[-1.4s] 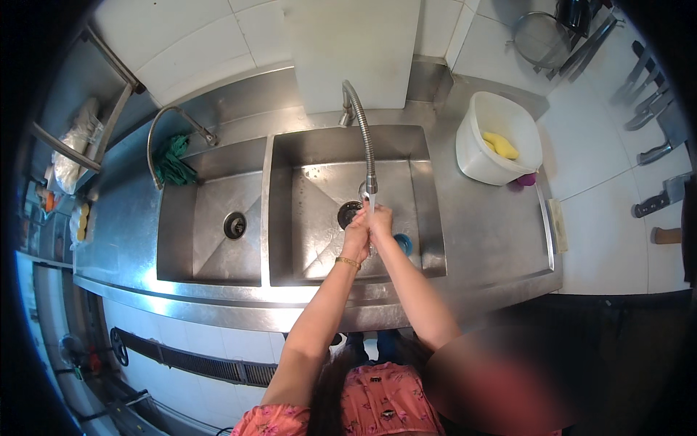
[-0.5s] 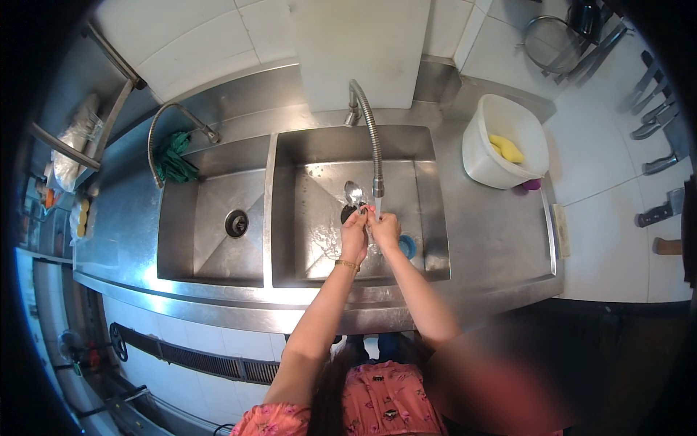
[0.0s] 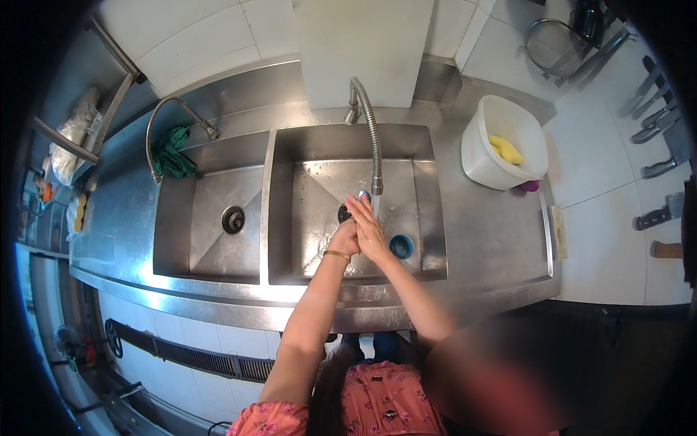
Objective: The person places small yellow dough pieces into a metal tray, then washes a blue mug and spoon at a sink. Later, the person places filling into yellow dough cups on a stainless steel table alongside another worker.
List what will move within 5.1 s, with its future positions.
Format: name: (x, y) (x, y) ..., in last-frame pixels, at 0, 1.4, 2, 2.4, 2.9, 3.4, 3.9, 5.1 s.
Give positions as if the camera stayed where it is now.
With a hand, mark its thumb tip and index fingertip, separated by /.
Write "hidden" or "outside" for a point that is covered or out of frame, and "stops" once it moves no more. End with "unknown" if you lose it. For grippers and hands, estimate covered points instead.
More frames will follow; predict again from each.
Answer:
metal spoon: (363, 203) (330, 231) (335, 200) (342, 199) (347, 193) (343, 195) (341, 200) hidden
blue mug: (401, 246) (363, 240) (360, 213) (365, 215) (363, 217) (359, 220) (358, 224) (354, 222)
left hand: (358, 209)/(368, 208) (342, 234)/(341, 238) (345, 197)/(346, 204) (353, 200)/(348, 208) (355, 198)/(351, 203) (355, 198)/(350, 204) (357, 206)/(351, 207) (342, 221)/(359, 220)
right hand: (358, 220)/(351, 200) (373, 237)/(374, 233) (356, 217)/(355, 213) (365, 227)/(364, 225) (369, 241)/(366, 227) (369, 242)/(366, 229) (366, 244)/(361, 229) (375, 211)/(362, 211)

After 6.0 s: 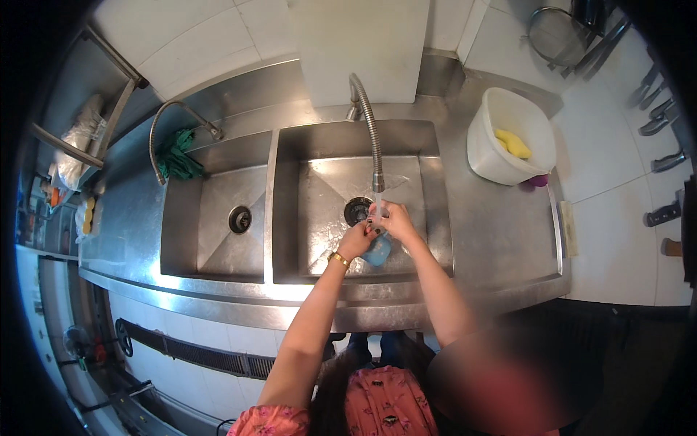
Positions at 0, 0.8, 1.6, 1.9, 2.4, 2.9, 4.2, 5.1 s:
metal spoon: (371, 221) (369, 213) (362, 210) (364, 204) (353, 221) (336, 217) hidden hidden
blue mug: (377, 250) (374, 253) (372, 245) (382, 237) (380, 230) (358, 218) (373, 214) (375, 214)
left hand: (376, 233)/(367, 233) (371, 223)/(362, 230) (368, 225)/(362, 225) (367, 216)/(364, 219) (361, 217)/(370, 218) (347, 205)/(360, 210) (361, 195)/(373, 205) (359, 193)/(370, 202)
right hand: (373, 218)/(374, 209) (371, 218)/(370, 221) (364, 202)/(366, 195) (390, 198)/(388, 191) (389, 210)/(381, 216) (362, 232)/(363, 215) (375, 202)/(369, 203) (372, 201)/(369, 201)

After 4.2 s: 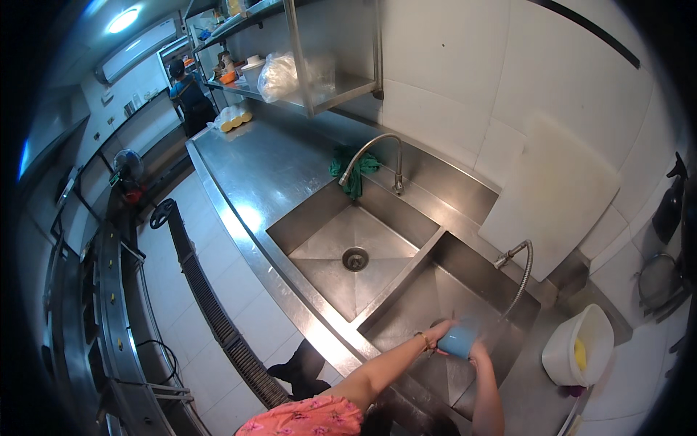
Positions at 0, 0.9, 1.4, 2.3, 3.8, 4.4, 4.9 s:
metal spoon: hidden hidden hidden hidden (448, 326) (460, 334) (452, 326)
blue mug: (457, 340) (458, 341) (450, 341) (452, 340) (446, 368) (446, 375) (443, 369)
left hand: (462, 321)/(462, 334) (462, 319)/(460, 331) (452, 322)/(453, 333) (456, 320)/(455, 332) (449, 331)/(450, 336) (463, 341)/(460, 347) (455, 336)/(455, 341)
right hand: (465, 333)/(460, 331) (463, 331)/(460, 329) (480, 324)/(478, 324) (458, 337)/(453, 332) (443, 357)/(449, 349) (444, 362)/(444, 357) (449, 349)/(452, 350)

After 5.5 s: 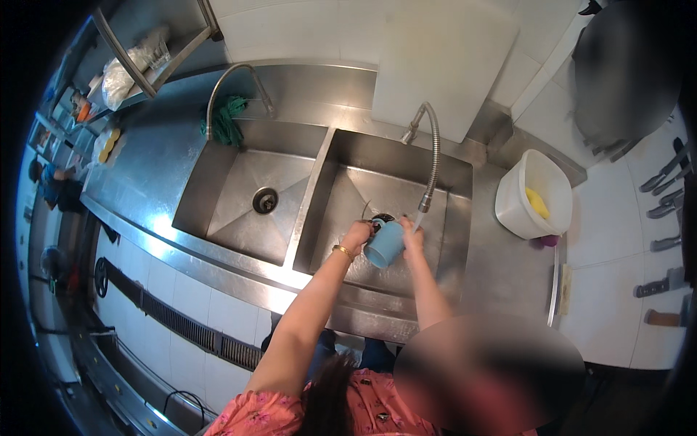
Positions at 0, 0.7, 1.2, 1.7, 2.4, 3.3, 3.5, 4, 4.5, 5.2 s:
metal spoon: (374, 225) (329, 194) (289, 172) (258, 184) hidden (96, 282) (118, 274) (126, 248) hidden hidden
blue mug: (384, 244) (341, 217) (305, 190) (260, 207) (137, 260) (84, 303) (82, 304) (75, 298) (80, 275) (82, 244)
flexible faucet's tap handle: (408, 136) (410, 143) (412, 145) (388, 131) hidden hidden hidden hidden hidden hidden
left hand: (373, 226)/(377, 224) (331, 203)/(340, 204) (293, 181)/(303, 182) (252, 198)/(252, 198) (137, 241)/(139, 241) (83, 318)/(84, 316) (81, 318)/(82, 316) (74, 308)/(76, 309) (78, 283)/(79, 283) (73, 251)/(74, 252)
right hand: (405, 218)/(398, 225) (419, 142)/(422, 141) (413, 145)/(415, 147) (308, 161)/(305, 163) (256, 149)/(251, 155) (98, 286)/(100, 288) (118, 276)/(119, 278) (124, 247)/(125, 245) (139, 203)/(139, 202) (92, 244)/(95, 229)

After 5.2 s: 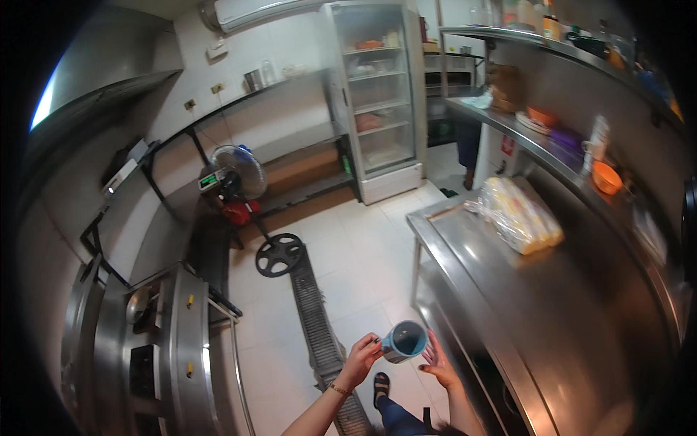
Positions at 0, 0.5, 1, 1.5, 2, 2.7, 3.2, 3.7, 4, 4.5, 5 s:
blue mug: (403, 342) (579, 406) hidden hidden (617, 403) (494, 281) (375, 217) (335, 131) (322, 82) (304, 56) (297, 65)
left hand: (380, 342)/(380, 345) (566, 391)/(567, 380) (459, 386)/(457, 381) (387, 399)/(388, 399) (352, 416)/(360, 416) (316, 344)/(322, 349) (334, 229)/(341, 232) (299, 193)/(304, 196) (293, 183)/(297, 186) (294, 152)/(296, 156) (295, 147)/(296, 152)
right hand: (425, 366)/(437, 334) (577, 429)/(589, 406) unknown

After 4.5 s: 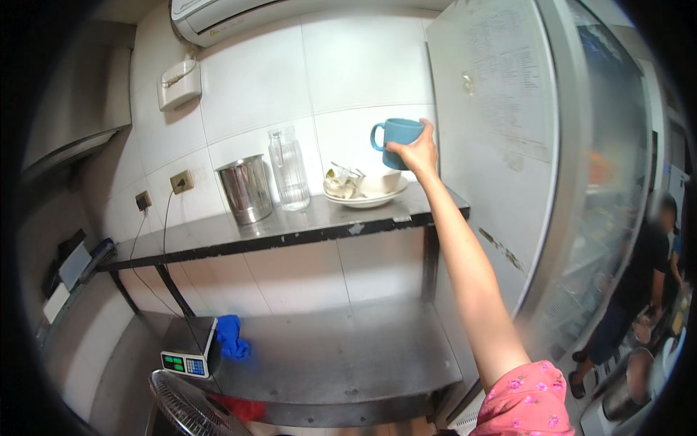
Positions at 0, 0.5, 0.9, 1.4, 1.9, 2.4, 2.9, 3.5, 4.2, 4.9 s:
blue mug: (401, 144) (374, 162) (378, 162) (378, 162) hidden hidden hidden hidden hidden hidden
left hand: outside/(334, 434) (335, 422)/(337, 419) (340, 426)/(348, 421) (438, 426)/(444, 425) (558, 432)/outside (589, 400)/(593, 405) (611, 365)/(614, 365) (623, 343)/(627, 332) (630, 321)/(632, 311) (612, 335)/(612, 329)
right hand: (390, 148)/(426, 122) (368, 170)/(391, 145) (390, 160)/(410, 141) (440, 423)/(443, 414) outside/(553, 430) (588, 405)/(598, 385) (610, 364)/(612, 360) (615, 337)/(612, 341) (634, 303)/(617, 310) (612, 320)/(604, 327)

